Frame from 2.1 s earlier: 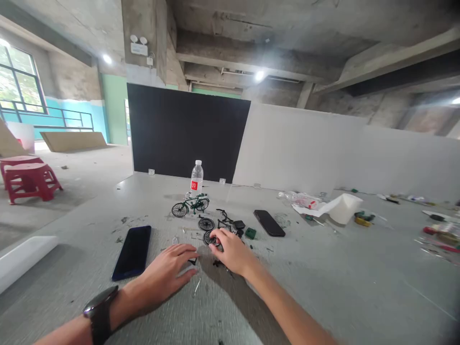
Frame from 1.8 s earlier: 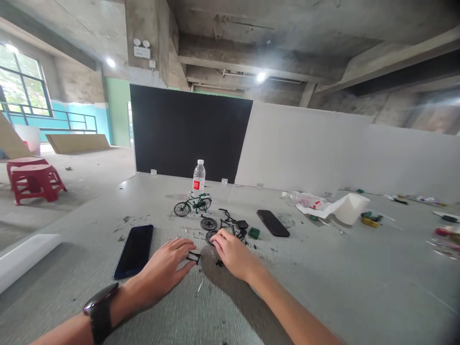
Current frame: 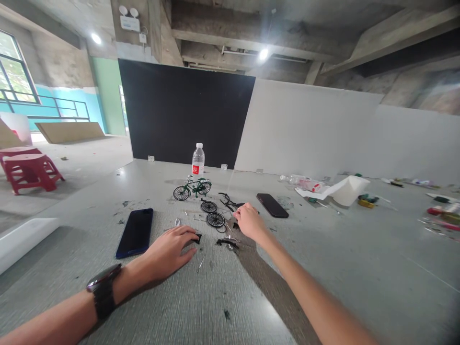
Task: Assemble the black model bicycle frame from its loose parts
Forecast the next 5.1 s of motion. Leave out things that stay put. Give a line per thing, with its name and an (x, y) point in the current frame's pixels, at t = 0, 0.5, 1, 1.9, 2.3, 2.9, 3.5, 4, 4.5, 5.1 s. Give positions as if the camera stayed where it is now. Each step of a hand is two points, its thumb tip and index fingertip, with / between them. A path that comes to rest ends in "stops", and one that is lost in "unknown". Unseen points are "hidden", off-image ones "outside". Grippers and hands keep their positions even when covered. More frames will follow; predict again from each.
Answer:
black model bicycle frame: (234, 216) (183, 226) (180, 222) (183, 242) (185, 239) (188, 235) (183, 232) (184, 232) (180, 230) (181, 229)
left hand: (195, 249)/(200, 241) (190, 230)/(200, 213) (188, 228)/(188, 216) (196, 240)/(192, 227) (195, 239)/(192, 227) (196, 238)/(192, 228) (197, 241)/(192, 231) stops
right hand: (236, 212)/(236, 219) (201, 232)/(197, 233) (203, 229)/(201, 225) (215, 222)/(210, 222) (217, 219)/(214, 219) (210, 235)/(212, 240) outside outside outside (231, 204)/(227, 202)

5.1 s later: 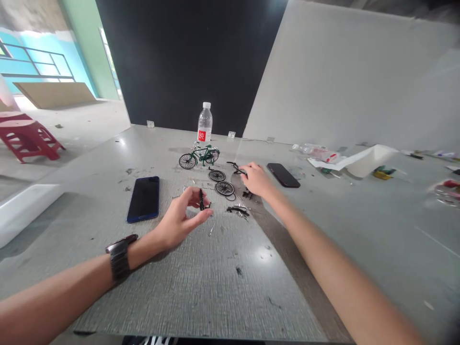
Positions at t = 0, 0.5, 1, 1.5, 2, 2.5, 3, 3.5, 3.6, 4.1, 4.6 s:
black model bicycle frame: (201, 199) (196, 195) (196, 195) (193, 195) (194, 199) (194, 200) (195, 201) (195, 201) (196, 201) (212, 293) (198, 211)
left hand: (212, 209)/(207, 201) (206, 199)/(203, 199) (205, 200)/(202, 200) (204, 199)/(202, 200) (204, 199)/(202, 201) (204, 200)/(202, 201) (204, 200)/(203, 202) (205, 201)/(203, 203) (206, 206)/(204, 205) (216, 308)/(221, 271) (204, 219)/(200, 200)
right hand: (243, 174)/(238, 171) (236, 191)/(235, 191) (233, 199)/(235, 201) (227, 200)/(227, 201) (212, 205)/(211, 196) (255, 183)/(245, 181) (233, 194)/(227, 192) (228, 194)/(222, 190) stops

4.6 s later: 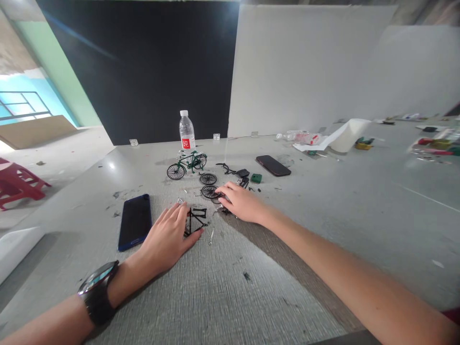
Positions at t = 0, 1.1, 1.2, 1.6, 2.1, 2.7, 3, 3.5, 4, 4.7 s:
black model bicycle frame: (193, 221) (195, 223) (196, 224) (198, 231) (196, 229) (194, 225) (195, 227) (214, 256) (203, 229) (190, 215)
small black two-pronged fork piece: (199, 212) (204, 216) (204, 214) (208, 213) (213, 211) hidden hidden hidden hidden (210, 207)
left hand: (201, 229)/(193, 209) (203, 229)/(195, 221) (203, 231)/(196, 220) (205, 240)/(202, 223) (204, 237)/(200, 222) (201, 232)/(198, 218) (202, 234)/(198, 218) (209, 253)/(216, 236) (200, 231)/(203, 212) (199, 224)/(197, 207)
right hand: (221, 197)/(215, 194) (199, 218)/(196, 215) (202, 213)/(199, 212) (204, 215)/(198, 216) (204, 221)/(208, 218) (204, 211)/(208, 214) (208, 202)/(211, 208) (209, 205)/(205, 209) (205, 205)/(202, 204) (212, 195)/(204, 188)

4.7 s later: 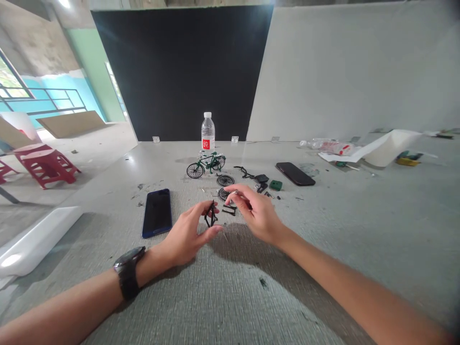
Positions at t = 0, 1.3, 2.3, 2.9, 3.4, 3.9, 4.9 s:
black model bicycle frame: (211, 215) (208, 215) (211, 216) (215, 222) (216, 224) (211, 226) (208, 228)
left hand: (220, 224)/(217, 208) (205, 204)/(218, 208) (219, 226)/(217, 197) (221, 234)/(220, 205) (220, 235)/(222, 205) (212, 224)/(219, 215) (216, 228)/(212, 232)
right hand: (234, 198)/(226, 191) (219, 216)/(221, 213) (231, 198)/(229, 198) (226, 208)/(222, 210) (229, 210)/(222, 215) (222, 217)/(220, 215) (228, 200)/(226, 195)

